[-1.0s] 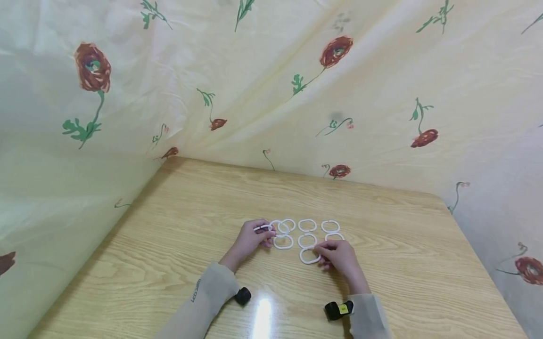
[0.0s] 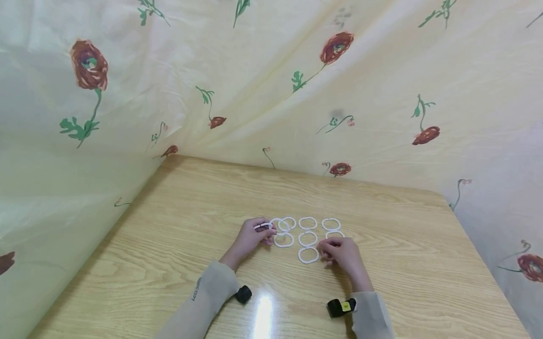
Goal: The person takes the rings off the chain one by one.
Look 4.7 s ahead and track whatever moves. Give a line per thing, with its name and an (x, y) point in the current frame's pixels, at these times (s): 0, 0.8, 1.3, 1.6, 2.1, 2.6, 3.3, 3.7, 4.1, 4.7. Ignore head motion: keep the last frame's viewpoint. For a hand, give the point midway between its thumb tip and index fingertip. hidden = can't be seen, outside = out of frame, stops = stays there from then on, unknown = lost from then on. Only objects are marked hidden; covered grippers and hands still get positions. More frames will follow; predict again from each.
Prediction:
white plastic ring: (264, 225) (263, 225) (265, 227) (267, 227) (273, 222) (278, 221) stops
white plastic ring: (278, 226) (279, 226) (282, 229) (285, 229) (288, 227) (292, 228) (291, 232) stops
right hand: (328, 245) (318, 235) (295, 235) (297, 234) (303, 229) stops

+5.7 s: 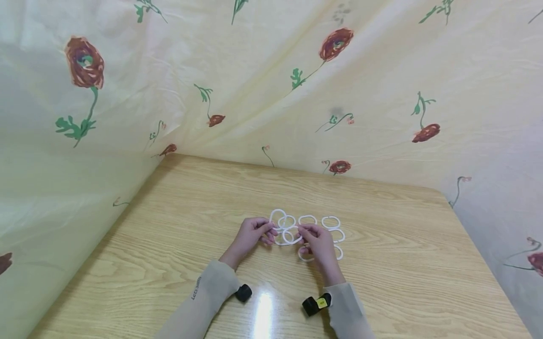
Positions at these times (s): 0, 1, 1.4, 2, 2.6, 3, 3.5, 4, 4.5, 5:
white plastic ring: (277, 219) (285, 238) (286, 247) (286, 253) stops
white plastic ring: (293, 234) (306, 227) (306, 227) (305, 227) (306, 227) (307, 227) (320, 223) (332, 220) (348, 219) hidden
left hand: (284, 227) (288, 243) (289, 251) (289, 257) (289, 257) (289, 256) (288, 251) stops
right hand: (307, 228) (322, 222) (322, 223) (322, 223) (322, 222) (323, 222) (336, 219) (350, 217) (365, 215) unknown

